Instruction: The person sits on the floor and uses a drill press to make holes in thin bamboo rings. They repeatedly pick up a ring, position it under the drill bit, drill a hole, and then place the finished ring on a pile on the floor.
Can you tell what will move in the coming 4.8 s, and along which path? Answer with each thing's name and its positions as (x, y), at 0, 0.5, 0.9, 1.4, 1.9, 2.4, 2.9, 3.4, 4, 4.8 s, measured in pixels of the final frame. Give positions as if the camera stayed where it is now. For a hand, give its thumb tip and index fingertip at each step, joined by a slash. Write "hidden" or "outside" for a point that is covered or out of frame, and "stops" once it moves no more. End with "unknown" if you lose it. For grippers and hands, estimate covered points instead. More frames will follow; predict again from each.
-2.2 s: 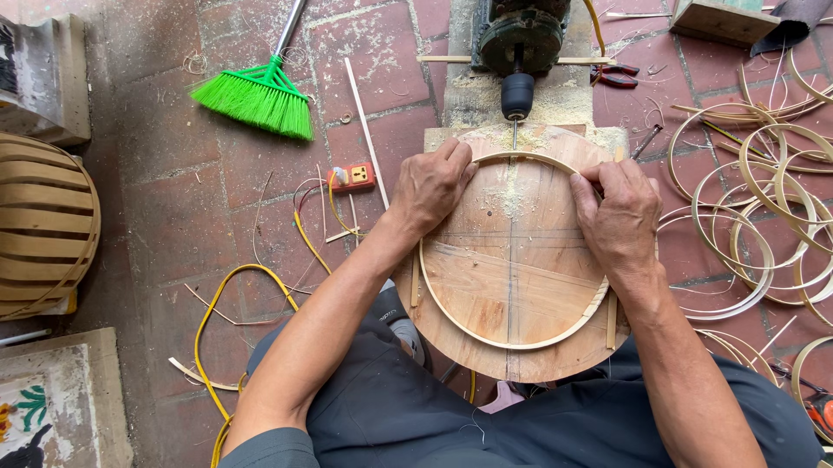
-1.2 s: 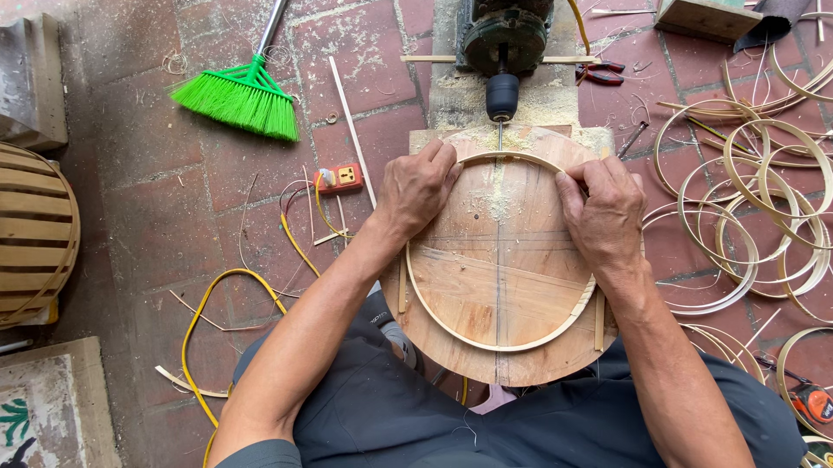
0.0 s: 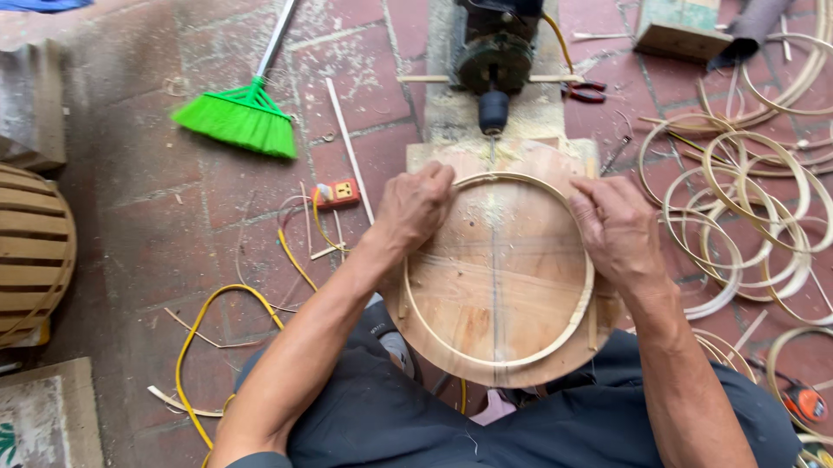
thin bamboo ring: (498, 269) (498, 287) (745, 229) hidden hidden hidden hidden hidden hidden hidden
thin bamboo ring: hidden hidden hidden hidden (717, 377) (468, 303) (476, 316) (472, 276) (462, 266) (452, 219)
left hand: (452, 186)/(439, 184) (417, 236)/(417, 212) (354, 210)/(352, 194) (332, 177)/(325, 171) (399, 175)/(421, 174) (414, 217)/(431, 194) (431, 235)/(443, 210) (428, 199)/(424, 159) (426, 180)/(426, 161) (418, 140)/(407, 133)
right hand: (574, 197)/(576, 183) (590, 284)/(604, 268) (825, 366)/(821, 365) outside outside (478, 219)/(498, 213) (488, 213)/(508, 218) (531, 194)/(531, 175) (506, 193)/(507, 185) (497, 145)/(506, 142)

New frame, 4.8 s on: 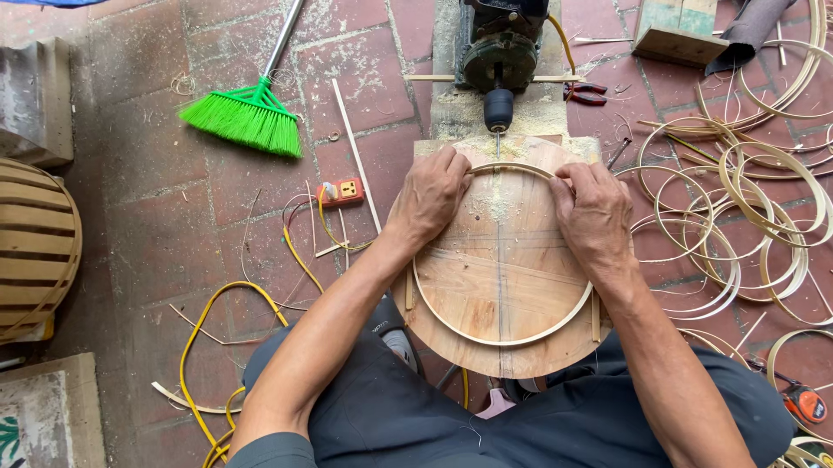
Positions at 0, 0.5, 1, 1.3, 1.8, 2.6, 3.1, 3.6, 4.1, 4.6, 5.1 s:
thin bamboo ring: (505, 255) (496, 251) (491, 245) (488, 243) (501, 244) (501, 233) (497, 228) (497, 223) (501, 216) (506, 209) (505, 204)
left hand: (470, 176)/(460, 170) (467, 169)/(457, 166) (462, 162)/(453, 163) (461, 160)/(451, 161) (446, 171)/(439, 164) (455, 156)/(443, 152) (454, 153)/(437, 149) (451, 151)/(436, 146) (454, 143)/(438, 139) (458, 133)/(443, 131) (459, 128)/(442, 124)
right hand: (552, 182)/(561, 180) (541, 181)/(558, 187) (538, 175)/(552, 182) (536, 171)/(551, 177) (571, 207)/(586, 193) (551, 164)/(556, 158) (540, 154)/(552, 159) (536, 148)/(550, 150) (541, 135)/(555, 138) (547, 126)/(562, 128) (549, 119)/(562, 123)

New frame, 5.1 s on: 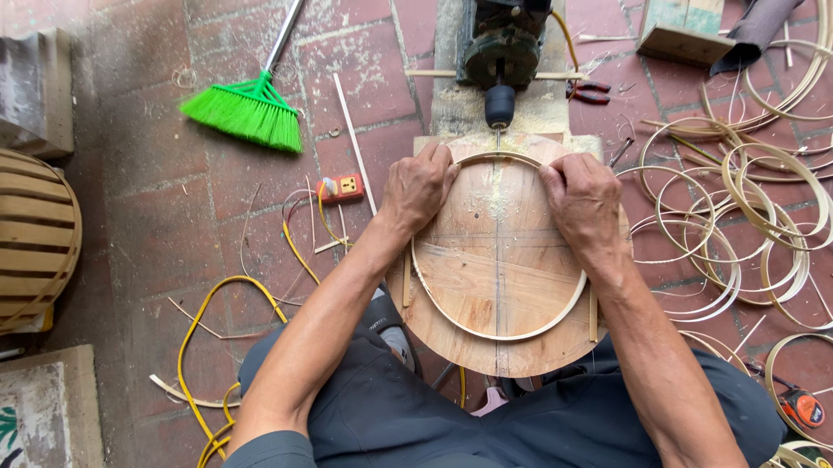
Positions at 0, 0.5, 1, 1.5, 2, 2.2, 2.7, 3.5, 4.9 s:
thin bamboo ring: (500, 246) (503, 279) (509, 251) (508, 247) (508, 245) stops
left hand: (457, 169)/(441, 166) (443, 213)/(428, 204) (452, 186)/(443, 175) (467, 170)/(453, 167) (471, 169)/(454, 166) (471, 167)/(456, 166) (472, 165)/(457, 163) (472, 164)/(456, 164) (477, 171)/(456, 162)
right hand: (544, 167)/(556, 171) (578, 237)/(591, 227) (578, 191)/(584, 190) (566, 183)/(579, 187) (568, 182)/(580, 186) (568, 181)/(582, 185) (570, 176)/(585, 181) (571, 175)/(585, 181) (588, 192)/(592, 195)

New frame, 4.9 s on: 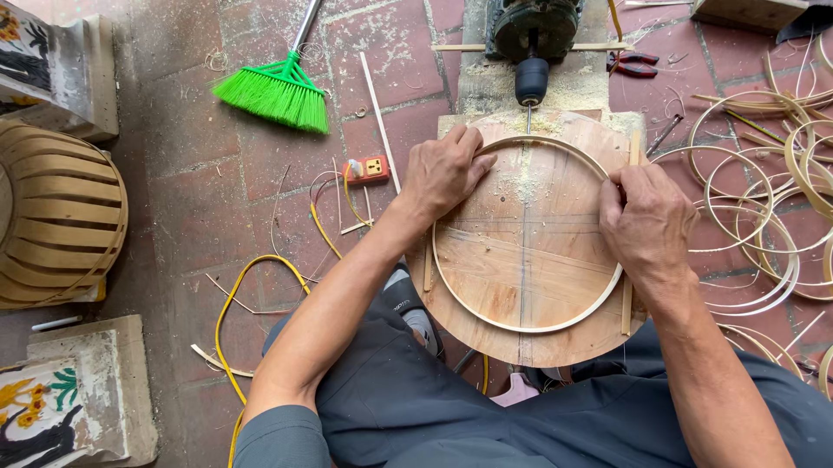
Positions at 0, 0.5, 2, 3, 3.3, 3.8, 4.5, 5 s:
thin bamboo ring: (527, 233) (526, 236) (530, 234) (529, 236) (529, 235) (529, 233) (534, 261) (544, 269)
left hand: (493, 159)/(471, 150) (480, 131)/(464, 143) (497, 148)/(476, 144) (495, 150)/(476, 146) (498, 147)/(476, 146) (496, 147)/(475, 146) (492, 170)/(469, 165) (466, 164)/(459, 169)
right hand: (610, 182)/(615, 185) (607, 185)/(614, 190) (595, 165)/(607, 169) (593, 168)/(605, 174) (593, 166)/(607, 173) (594, 164)/(609, 170) (622, 182)/(635, 170) (629, 232)/(648, 229)

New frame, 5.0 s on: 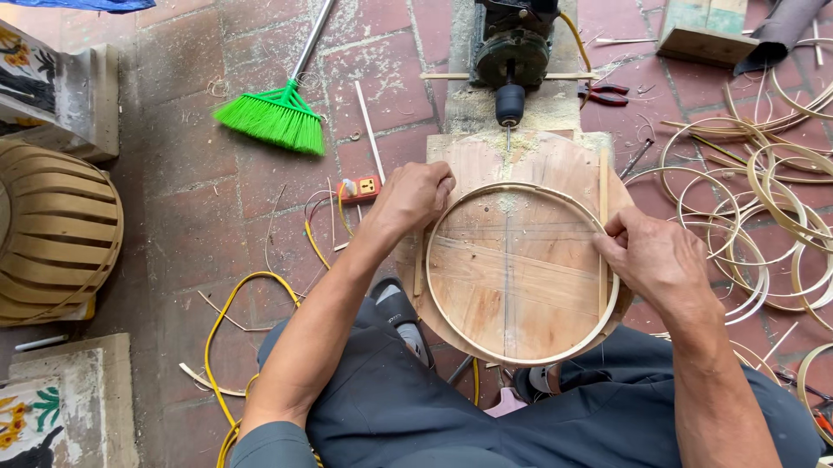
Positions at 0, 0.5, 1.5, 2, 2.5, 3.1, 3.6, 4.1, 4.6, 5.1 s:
thin bamboo ring: (522, 273) (518, 249) (513, 257) (510, 251) (511, 244) (511, 243) (511, 240) (510, 238) (766, 219) hidden
left hand: (450, 178)/(443, 183) (477, 171)/(463, 167) (485, 185)/(466, 174) (479, 178)/(461, 174) (473, 171)/(454, 171) (470, 172)/(453, 172) (466, 172)/(450, 172) (466, 170)/(449, 170) (385, 175)/(384, 171) (364, 176)/(359, 178)
right hand: (597, 238)/(613, 236) (580, 197)/(593, 183) (569, 192)/(579, 193) (557, 181)/(568, 181) (551, 169)/(565, 169) (574, 182)/(579, 177) (573, 181)/(582, 183) (572, 177)/(583, 179) outside (744, 445)/(754, 447)

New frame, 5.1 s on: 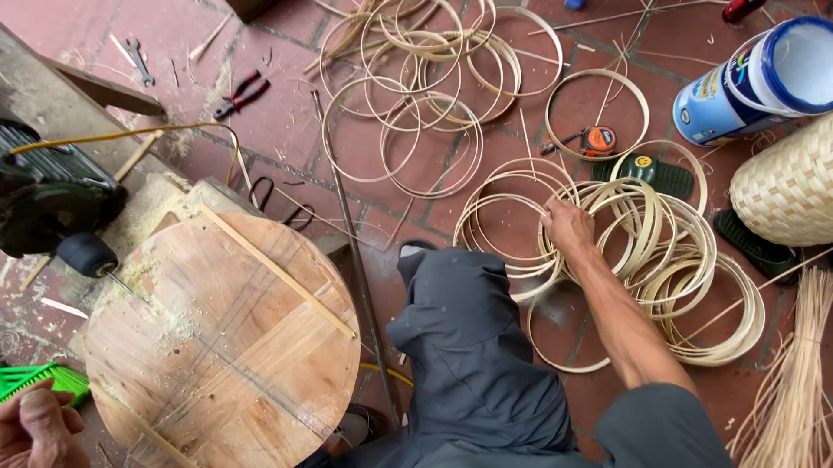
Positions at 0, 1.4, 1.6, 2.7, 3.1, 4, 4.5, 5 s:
thin bamboo ring: hidden (580, 204) (601, 187) (498, 307) (411, 239) (250, 351) (233, 311) (225, 300)
thin bamboo ring: hidden (585, 212) (608, 193) (554, 275) (602, 293) hidden hidden hidden
left hand: (38, 401)/(51, 399) (46, 393)/(62, 387) (53, 392)/(68, 384) (375, 328)/(425, 329) (226, 311)/(285, 348) (113, 335)/(105, 334) (96, 288)/(110, 288) (125, 271)/(108, 276)
right hand: (536, 212)/(543, 205) (638, 166)/(650, 155) (690, 142)/(694, 141) (686, 192)/(634, 177) (678, 199)/(694, 153) (238, 256)/(204, 242) (173, 231)/(174, 221) (180, 218)/(183, 213)

